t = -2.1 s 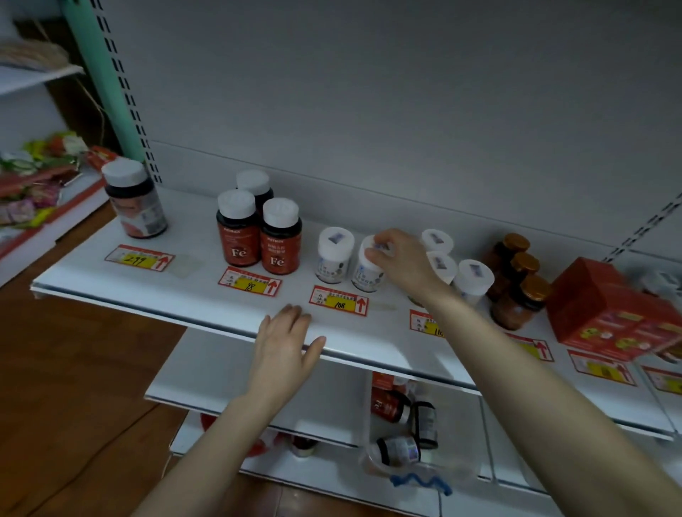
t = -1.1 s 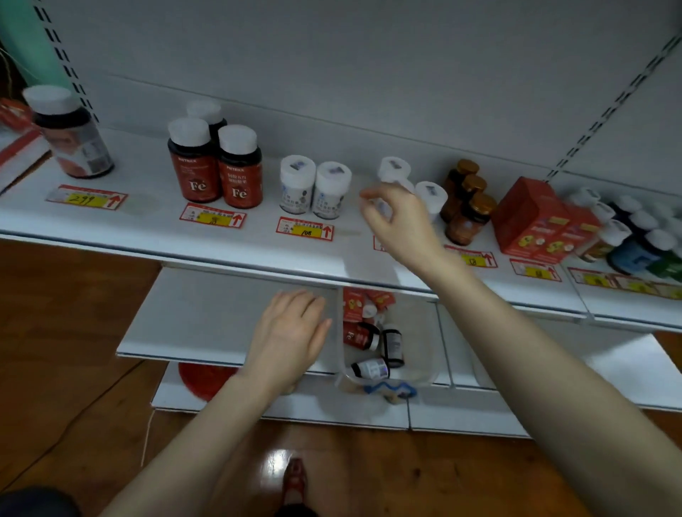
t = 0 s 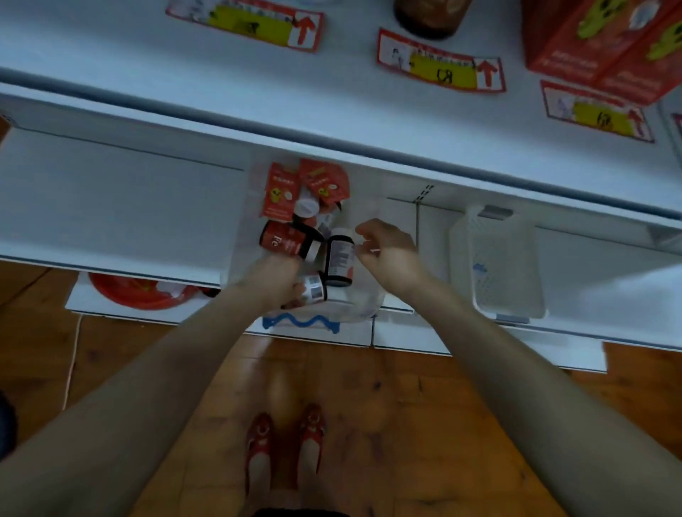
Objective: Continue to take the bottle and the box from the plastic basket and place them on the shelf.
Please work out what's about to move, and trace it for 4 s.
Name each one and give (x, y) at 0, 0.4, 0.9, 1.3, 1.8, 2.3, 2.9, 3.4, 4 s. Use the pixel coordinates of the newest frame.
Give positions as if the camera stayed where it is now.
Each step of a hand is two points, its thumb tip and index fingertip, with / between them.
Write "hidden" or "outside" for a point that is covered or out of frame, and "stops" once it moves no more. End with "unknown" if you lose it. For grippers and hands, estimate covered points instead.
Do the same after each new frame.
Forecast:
dark bottle with pink and white label: (307, 290) (310, 282) (312, 248) (258, 254) (232, 260) (241, 263) (190, 290) outside hidden
dark bottle with pink and white label: (340, 258) (340, 258) (340, 258) (335, 256) (332, 259) (335, 247) (311, 267) (157, 285) hidden
left hand: (303, 285)/(303, 265) (301, 293)/(297, 286) (305, 258)/(287, 239) (267, 261)/(237, 219) (243, 273)/(213, 239) (251, 275)/(221, 239) (204, 301)/(154, 247) outside unknown
right hand: (359, 245)/(356, 229) (358, 249)/(355, 234) (351, 235)/(351, 223) (328, 255)/(341, 251) (312, 256)/(338, 254) (314, 256)/(348, 246) (293, 297)/(316, 255) (91, 465)/(143, 265) unknown

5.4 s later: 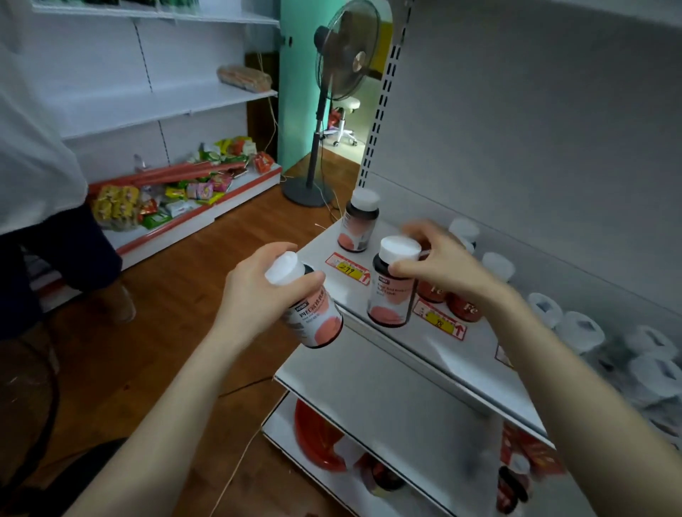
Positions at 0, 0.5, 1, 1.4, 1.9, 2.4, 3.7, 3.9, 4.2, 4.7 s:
dark bottle with pink and white label: (307, 303) (306, 251) (303, 240) (303, 238) (301, 240) (308, 232) (360, 208) (370, 188) (388, 140) (381, 177)
dark bottle with pink and white label: (393, 282) (390, 235) (387, 237) (384, 238) (386, 238) (387, 235) (385, 225) stops
left hand: (318, 268)/(294, 238) (318, 224)/(301, 202) (316, 217)/(302, 194) (315, 216)/(303, 194) (315, 218)/(301, 195) (321, 204)/(311, 186) (370, 222)/(374, 186) (360, 209)/(353, 187) (335, 290)/(326, 262) (332, 308)/(319, 275)
right hand: (388, 264)/(393, 230) (399, 227)/(393, 196) (380, 214)/(388, 202) (383, 223)/(381, 201) (392, 222)/(391, 199) (389, 211)/(394, 186) (367, 176)/(371, 166) (385, 156)/(391, 149) (407, 120)/(420, 111) (381, 164)/(393, 156)

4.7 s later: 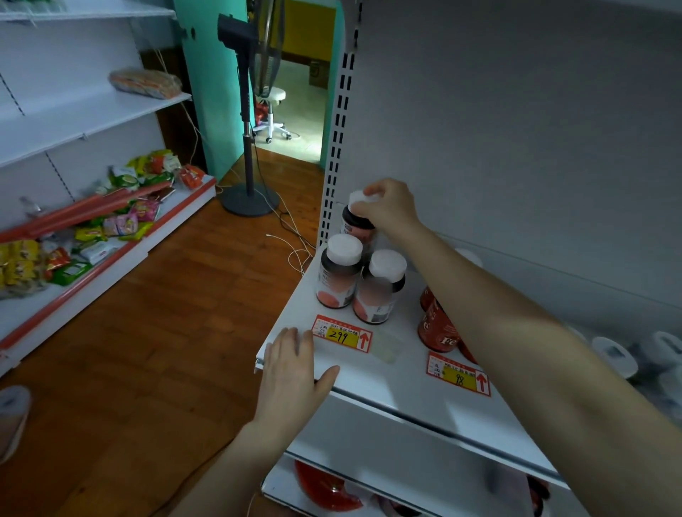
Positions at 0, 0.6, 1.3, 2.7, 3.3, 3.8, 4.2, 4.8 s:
red Fe bottle: hidden hidden hidden outside outside (525, 498) (517, 497) (569, 514)
left hand: (330, 388)/(305, 349) (329, 382)/(304, 346) (329, 374)/(305, 349) outside outside (541, 516)/(531, 491) (527, 513)/(524, 485) outside/(559, 489)
right hand: (354, 202)/(365, 188) (344, 225)/(353, 214) (369, 212)/(370, 205) outside outside outside outside (588, 502)/(585, 484)

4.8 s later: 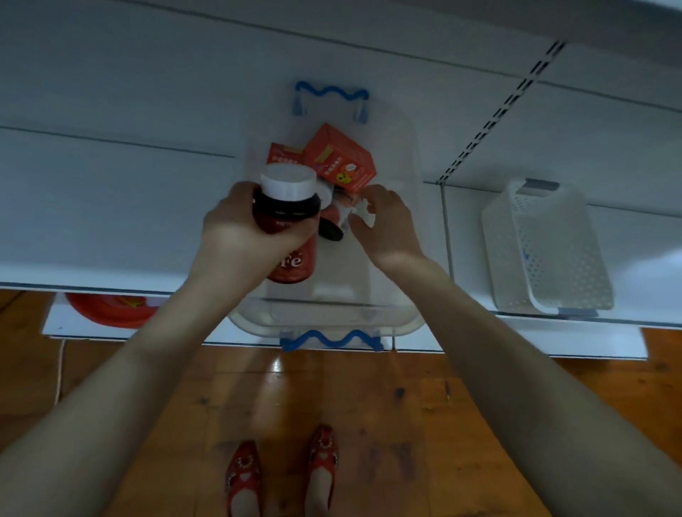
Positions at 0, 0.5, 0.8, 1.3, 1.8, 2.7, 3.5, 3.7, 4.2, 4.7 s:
red Fe bottle: (288, 225) (266, 216) (271, 220) (277, 246) (239, 335) hidden hidden hidden hidden hidden
red box with yellow cartoon: (339, 159) (327, 155) (338, 180) (343, 204) (393, 288) hidden hidden hidden hidden outside
left hand: (318, 216)/(275, 193) (282, 205)/(250, 181) (290, 209)/(257, 187) (304, 235)/(265, 210) (262, 324)/(213, 270) unknown
right hand: (351, 211)/(355, 190) (320, 176)/(345, 130) (328, 195)/(345, 160) (327, 201)/(359, 170) (399, 267)/(423, 222) unknown

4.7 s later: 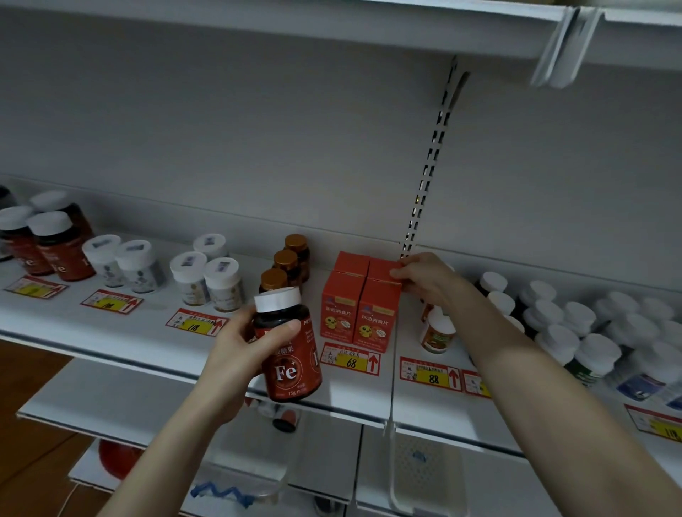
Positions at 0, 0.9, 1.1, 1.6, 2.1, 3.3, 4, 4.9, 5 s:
red Fe bottle: (286, 345) (283, 354) (278, 358) (255, 358) (68, 364) outside (87, 212) (94, 220) (94, 220)
left hand: (295, 334)/(288, 297) (298, 343)/(286, 309) (290, 349)/(283, 310) (265, 355)/(260, 303) (70, 352)/(68, 300) outside (29, 311)/(12, 323) outside outside
right hand: (387, 278)/(392, 269) (392, 276)/(398, 266) (391, 274)/(400, 265) (347, 238)/(349, 221) (36, 311)/(43, 297) outside (64, 197)/(85, 190) (32, 194)/(40, 193) (12, 214)/(19, 214)

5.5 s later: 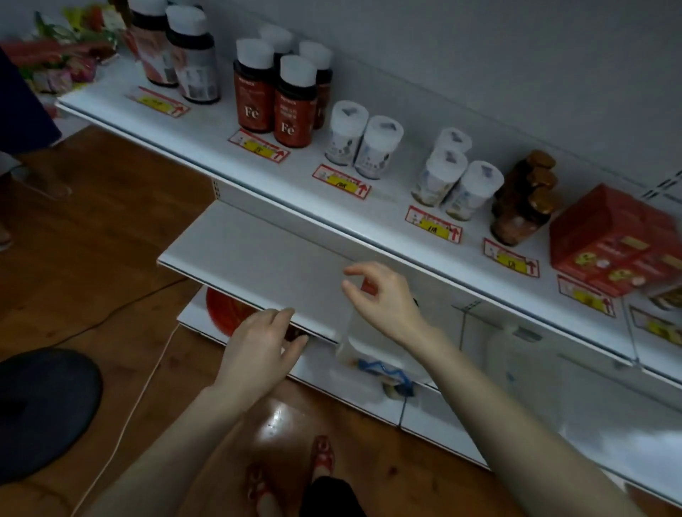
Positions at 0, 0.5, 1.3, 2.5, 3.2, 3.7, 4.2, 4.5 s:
red box with yellow cartoon: (370, 286) (370, 286) (373, 284) (388, 325) (361, 310) (367, 316) (352, 320) (363, 293)
dark bottle with pink and white label: (405, 314) (405, 314) (405, 314) (405, 314) (401, 313) (401, 310) (415, 338) (457, 304)
left hand: (305, 337)/(288, 325) (382, 360)/(364, 352) (376, 330)/(368, 317) (387, 337)/(370, 315) (363, 318)/(345, 303) (370, 325)/(342, 306) (351, 337)/(318, 315) (362, 317)/(330, 292)
right hand: (344, 281)/(342, 272) (415, 332)/(412, 323) (370, 291)/(371, 299) (410, 308)/(407, 307) (393, 315)/(411, 316) (399, 324)/(410, 313) (421, 376)/(420, 351) (457, 367)/(446, 330)

